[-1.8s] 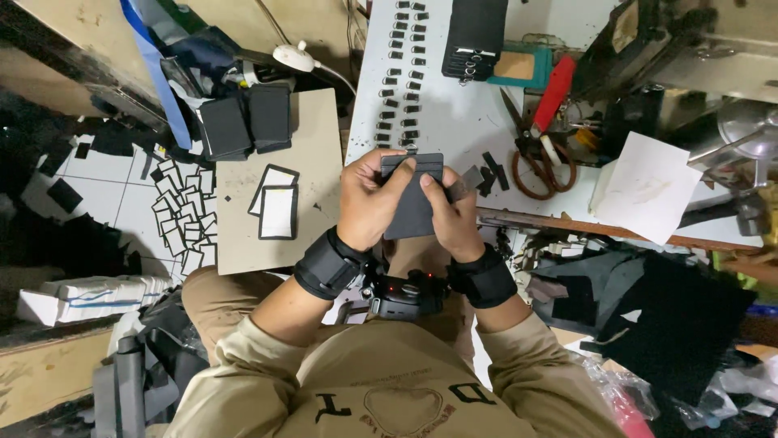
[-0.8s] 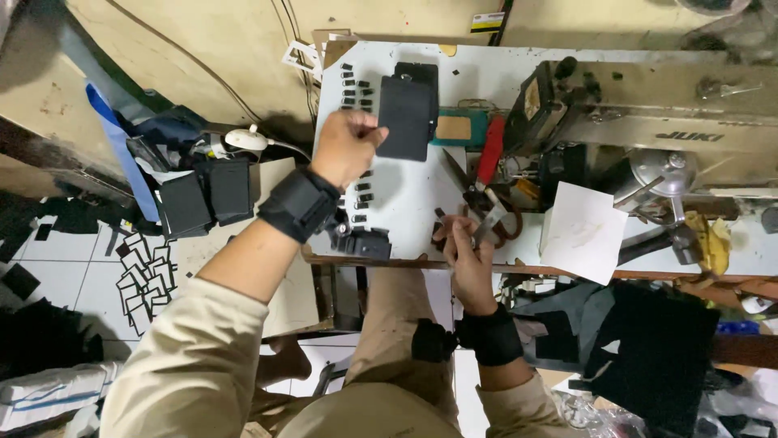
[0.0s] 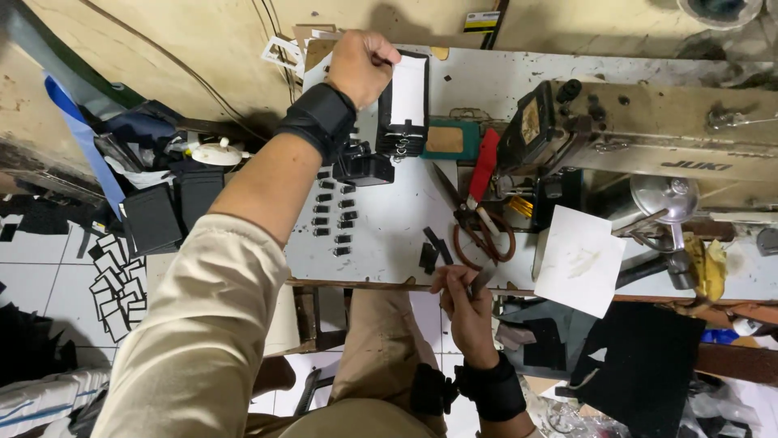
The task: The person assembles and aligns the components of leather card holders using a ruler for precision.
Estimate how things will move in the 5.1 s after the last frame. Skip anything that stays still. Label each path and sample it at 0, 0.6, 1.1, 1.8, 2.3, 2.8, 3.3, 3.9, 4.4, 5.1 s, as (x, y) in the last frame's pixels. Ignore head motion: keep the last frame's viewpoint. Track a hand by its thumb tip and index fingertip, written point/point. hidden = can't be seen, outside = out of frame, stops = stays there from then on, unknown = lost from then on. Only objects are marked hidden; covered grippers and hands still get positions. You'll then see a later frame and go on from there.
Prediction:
black leather card holder with white back: (408, 90) (386, 133) stops
black leather card holder with white back: (206, 310) (206, 310) (206, 310) (227, 296) outside outside outside (83, 427) (87, 424) (89, 430)
short steel ruler: (479, 282) (454, 266) (358, 289) (295, 295) (180, 341) (173, 347) (170, 347) (169, 346) (167, 345) (173, 347)
left hand: (389, 63)/(395, 59) (329, 93)/(324, 94) (219, 273)/(211, 276) (242, 276)/(232, 277) (151, 371)/(147, 351) (140, 376)/(139, 349) (141, 372)/(140, 346) (132, 375)/(138, 348) (130, 372)/(138, 349) (137, 371)/(145, 347)
right hand: (454, 275)/(440, 271) (434, 283)/(428, 278) (368, 314)/(367, 295) (308, 311)/(305, 285) (207, 343)/(189, 322) (201, 350)/(181, 327) (197, 352)/(177, 330) stops

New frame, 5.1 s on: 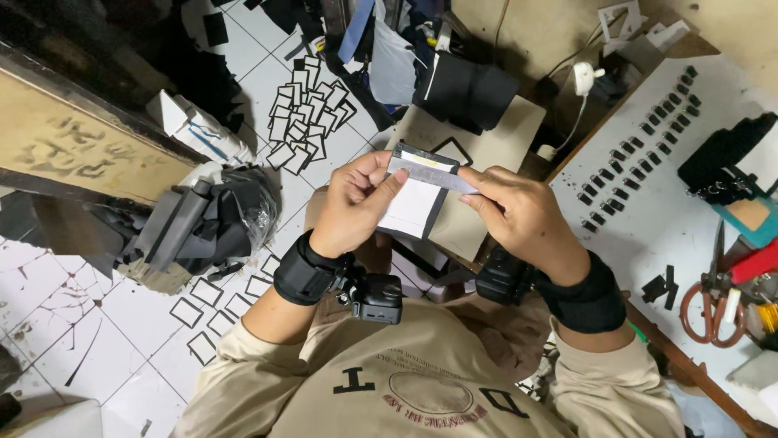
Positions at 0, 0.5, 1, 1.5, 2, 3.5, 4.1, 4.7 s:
black leather card holder with white back: (416, 193) (407, 191) (387, 187) (396, 194) stops
short steel ruler: (442, 180) (451, 179) (425, 173) (434, 177) (433, 175) (418, 176) stops
small black tab with metal ring: (586, 198) (586, 198) (596, 185) (576, 189) (572, 184) (379, 169) stops
left hand: (401, 175)/(412, 163) (394, 173)/(399, 167) (377, 168)/(377, 163) (380, 175)/(384, 168) stops
right hand: (464, 200)/(461, 171) (501, 193)/(506, 156) (590, 196)/(595, 183) (577, 204)/(575, 193) (585, 179)/(582, 171) (403, 149)/(410, 141) stops

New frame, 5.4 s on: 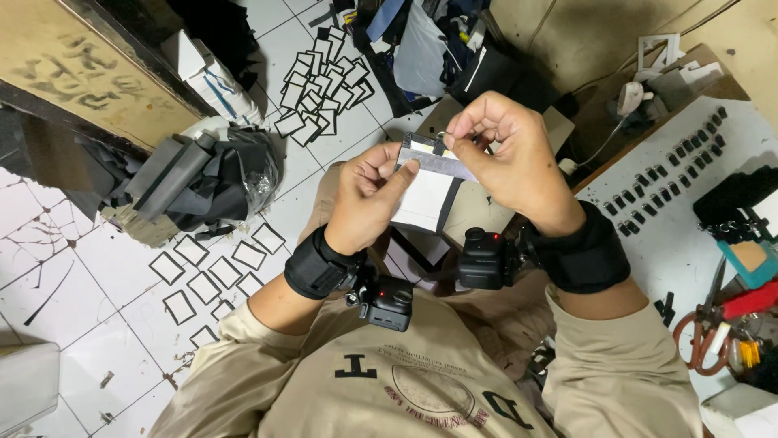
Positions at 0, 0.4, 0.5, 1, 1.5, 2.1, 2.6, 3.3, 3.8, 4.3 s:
black leather card holder with white back: (427, 185) (427, 185) (427, 185) (428, 187) (428, 186) (428, 185) (424, 180) (478, 137) (485, 175) (479, 184)
short steel ruler: (452, 168) (451, 169) (451, 169) (451, 168) (451, 168) (452, 167) (452, 162) (524, 188) (573, 180) (564, 193)
small black tab with metal ring: (439, 145) (439, 146) (440, 146) (439, 145) (438, 144) (438, 144) (435, 135) (509, 117) (508, 122) (497, 132)
left hand: (414, 164)/(424, 154) (414, 164)/(424, 155) (414, 165)/(424, 155) (415, 164)/(424, 155) (414, 166)/(424, 156) (413, 165)/(424, 155) (409, 162)/(420, 148) (464, 177)/(480, 148) (452, 160)/(458, 126) (476, 158)/(487, 143)
right hand: (452, 141)/(460, 134) (451, 143)/(458, 136) (451, 142)/(458, 136) (452, 141)/(459, 134) (453, 139)/(461, 134) (450, 138)/(459, 135) (462, 176)/(471, 147) (474, 175)/(483, 152) (516, 165)/(505, 161) (508, 174)/(500, 168)

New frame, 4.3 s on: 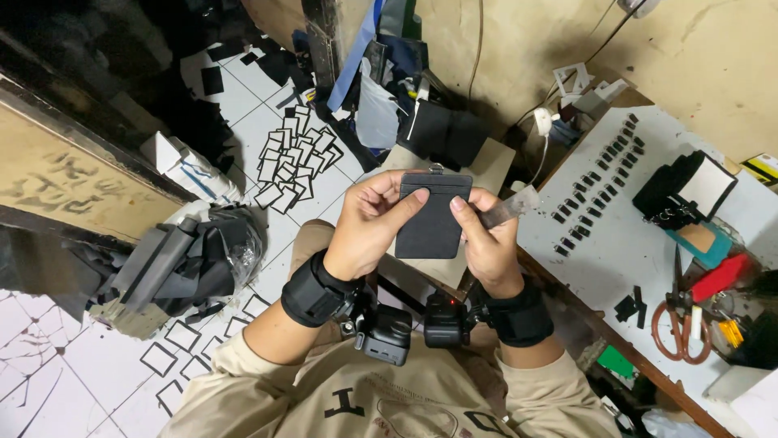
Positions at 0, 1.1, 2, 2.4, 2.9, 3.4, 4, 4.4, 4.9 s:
left hand: (421, 194)/(428, 179) (423, 192)/(427, 184) (408, 206)/(412, 193) (403, 201)/(406, 191) (400, 198)/(405, 187) (404, 194)/(409, 184) (401, 196)/(407, 185) (401, 198)/(406, 187) (421, 192)/(427, 179)

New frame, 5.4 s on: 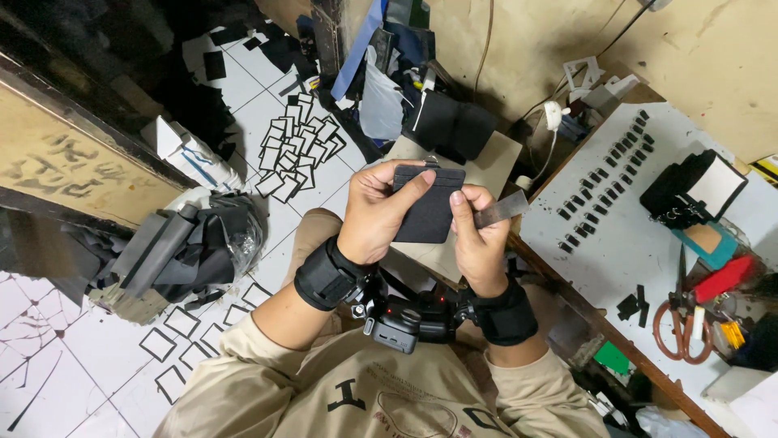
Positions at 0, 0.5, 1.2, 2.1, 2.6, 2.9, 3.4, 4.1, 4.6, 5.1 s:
black leather card holder with white back: (427, 204) (430, 206) (434, 203) (432, 207) (434, 209) (433, 210) (436, 211) (539, 214) (647, 239) (743, 159)
short steel ruler: (498, 211) (500, 209) (503, 209) (501, 211) (499, 211) (495, 213) (495, 214) (596, 243) (689, 302) (701, 338)
small black tab with metal ring: (432, 161) (435, 161) (439, 158) (437, 165) (437, 166) (437, 169) (439, 169) (552, 175) (662, 202) hidden
left hand: (429, 177)/(434, 172) (431, 177)/(436, 173) (430, 182)/(431, 179) (435, 182)/(440, 177) (436, 179)/(439, 175) (437, 181)/(440, 177) (437, 183)/(441, 178) (480, 225)/(482, 213) (560, 236)/(563, 235) (680, 160)/(679, 158)
right hand: (456, 197)/(453, 195) (457, 196)/(451, 196) (463, 194)/(457, 193) (460, 197)/(455, 198) (461, 198)/(457, 198) (459, 200)/(454, 200) (460, 202)/(454, 202) (559, 217)/(543, 220) (648, 269)/(637, 254) (667, 308)/(651, 296)

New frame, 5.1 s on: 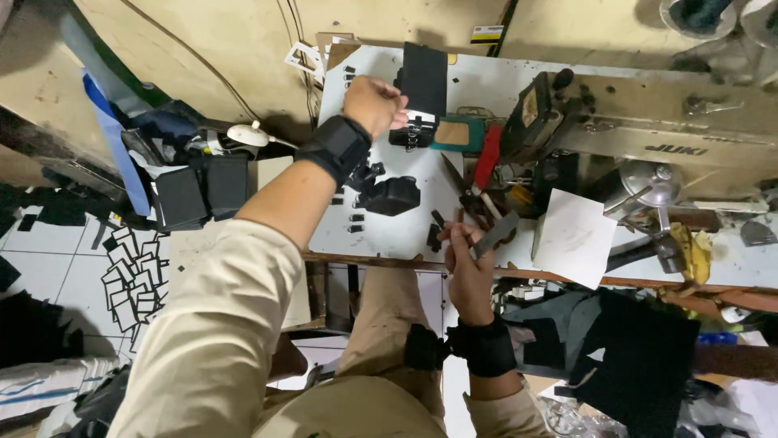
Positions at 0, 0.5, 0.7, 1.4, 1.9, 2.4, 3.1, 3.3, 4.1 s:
black leather card holder with white back: (423, 79) (415, 108) stops
black leather card holder with white back: (223, 263) (223, 263) (223, 263) (223, 263) (247, 251) (234, 259) (175, 340) stops
short steel ruler: (494, 235) (490, 233) (474, 239) (351, 242) (318, 235) (275, 242) (209, 297) stops
left hand: (402, 99)/(402, 98) (410, 100)/(400, 114) (384, 109)/(380, 124) (200, 249)/(200, 248) (245, 258)/(233, 241) (235, 251)/(228, 252) (173, 324)/(185, 301) stops
right hand: (458, 231)/(445, 228) (454, 230)/(443, 231) (438, 238)/(428, 238) (343, 251)/(340, 250) (321, 260)/(319, 256) (293, 260)/(283, 243) (234, 300)/(223, 274) (236, 302)/(221, 271) (231, 306)/(211, 277)

